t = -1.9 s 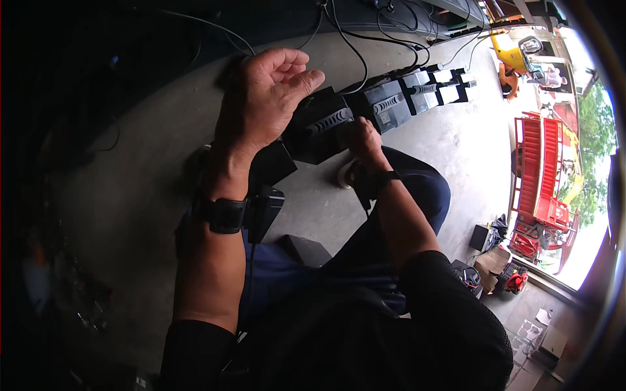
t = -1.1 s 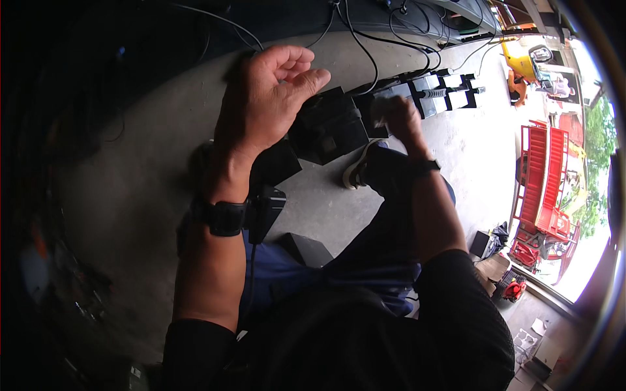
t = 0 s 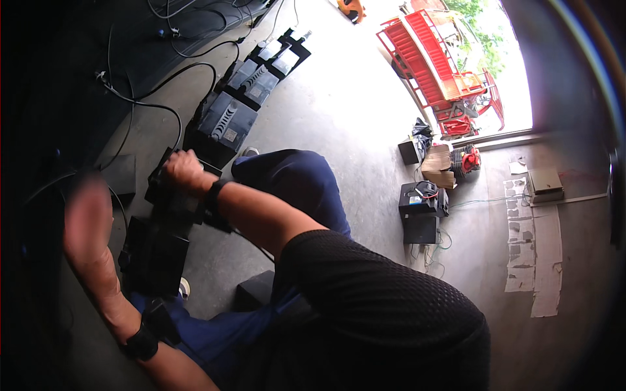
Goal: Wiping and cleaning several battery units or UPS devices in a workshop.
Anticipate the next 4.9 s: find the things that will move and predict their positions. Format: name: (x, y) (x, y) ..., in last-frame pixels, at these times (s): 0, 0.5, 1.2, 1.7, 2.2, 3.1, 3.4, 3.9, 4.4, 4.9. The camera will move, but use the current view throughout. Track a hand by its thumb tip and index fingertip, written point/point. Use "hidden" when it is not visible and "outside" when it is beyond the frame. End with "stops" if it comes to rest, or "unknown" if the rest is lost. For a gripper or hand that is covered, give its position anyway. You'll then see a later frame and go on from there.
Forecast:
white cleaning rag: (168, 175) (167, 177) hidden hidden hidden (173, 201) (177, 185) (185, 159) (165, 200) (204, 240)
left hand: (100, 201)/(97, 185) (98, 204)/(94, 190) (105, 201)/(100, 191) (105, 200)/(100, 191) (103, 191)/(98, 183) (108, 189)/(98, 183) (107, 195)/(98, 190) (111, 193)/(102, 187) (105, 188)/(97, 182) (111, 194)/(102, 188)
right hand: (168, 178)/(167, 171) (169, 181)/(168, 174) (183, 172)/(178, 162) (180, 164)/(177, 153) (182, 174)/(179, 164) (181, 201)/(172, 188) (185, 154)/(184, 145) (186, 160)/(185, 151) (173, 203)/(165, 193) (219, 246)/(213, 248)

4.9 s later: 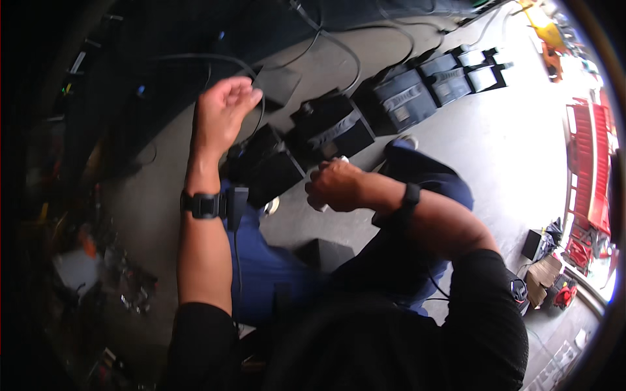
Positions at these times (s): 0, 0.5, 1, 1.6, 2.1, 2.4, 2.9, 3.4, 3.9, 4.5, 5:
white cleaning rag: (319, 186) (298, 144) (288, 190) (290, 193) (297, 182) (295, 185) (295, 186) (296, 182) (296, 183) (295, 187) (295, 191)
left hand: (258, 94)/(251, 84) (286, 132)/(271, 113) (288, 193)/(278, 179) (290, 197)/(278, 182) (297, 186)/(284, 171) (294, 189)/(282, 173) (295, 191)/(283, 173) (297, 187)/(286, 172) (294, 187)/(284, 172) (296, 192)/(284, 176) (294, 193)/(283, 177)
right hand: (328, 200)/(322, 197) (304, 147)/(301, 126) (308, 205)/(286, 140) unknown

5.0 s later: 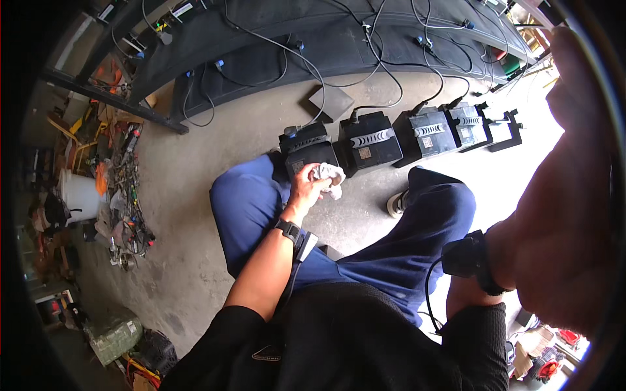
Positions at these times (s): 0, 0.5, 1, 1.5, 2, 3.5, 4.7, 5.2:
white cleaning rag: (329, 178) (328, 171) (304, 162) (309, 163) (319, 152) (310, 161) (292, 149) (298, 167)
left hand: (328, 179)/(323, 165) (329, 175)/(323, 162) (298, 165)/(293, 157) (303, 167)/(302, 157) (315, 162)/(312, 144) (330, 189)/(314, 160) (308, 169)/(293, 150) (307, 189)/(294, 162)

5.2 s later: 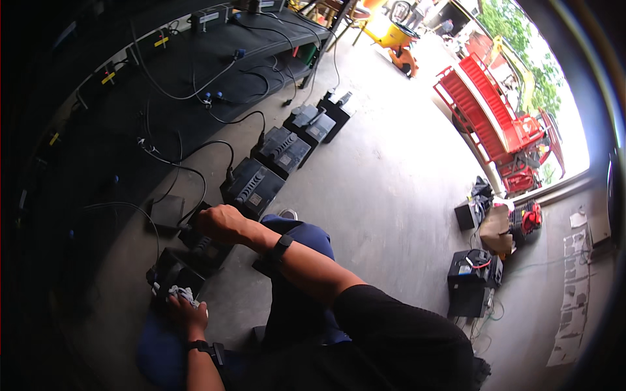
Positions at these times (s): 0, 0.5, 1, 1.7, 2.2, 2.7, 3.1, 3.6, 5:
white cleaning rag: (181, 294) (184, 299) (185, 300) (192, 286) (188, 271) (190, 280) (193, 280) (181, 269) (174, 275)
left hand: (201, 305)/(176, 292) (201, 309)/(183, 299) (205, 310)/(185, 300) (211, 302)/(189, 286) (208, 288)/(191, 271) (206, 295)/(192, 282) (207, 295)/(197, 284) (201, 286)/(191, 273) (203, 285)/(179, 272)

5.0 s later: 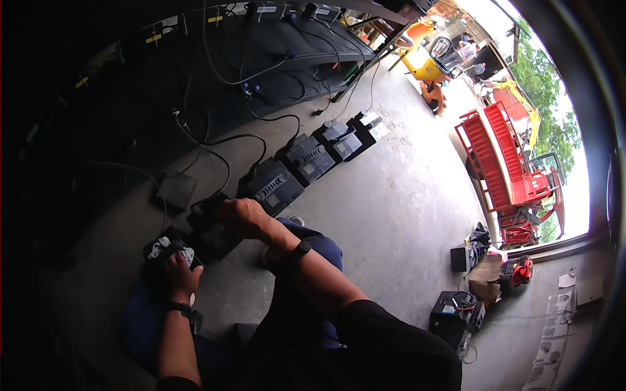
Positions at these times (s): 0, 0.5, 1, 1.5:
white cleaning rag: (174, 252) (180, 259) (187, 268) (178, 256)
left hand: (201, 269)/(179, 250) (201, 279)/(180, 256) (205, 289)/(183, 266) (196, 277)/(178, 254)

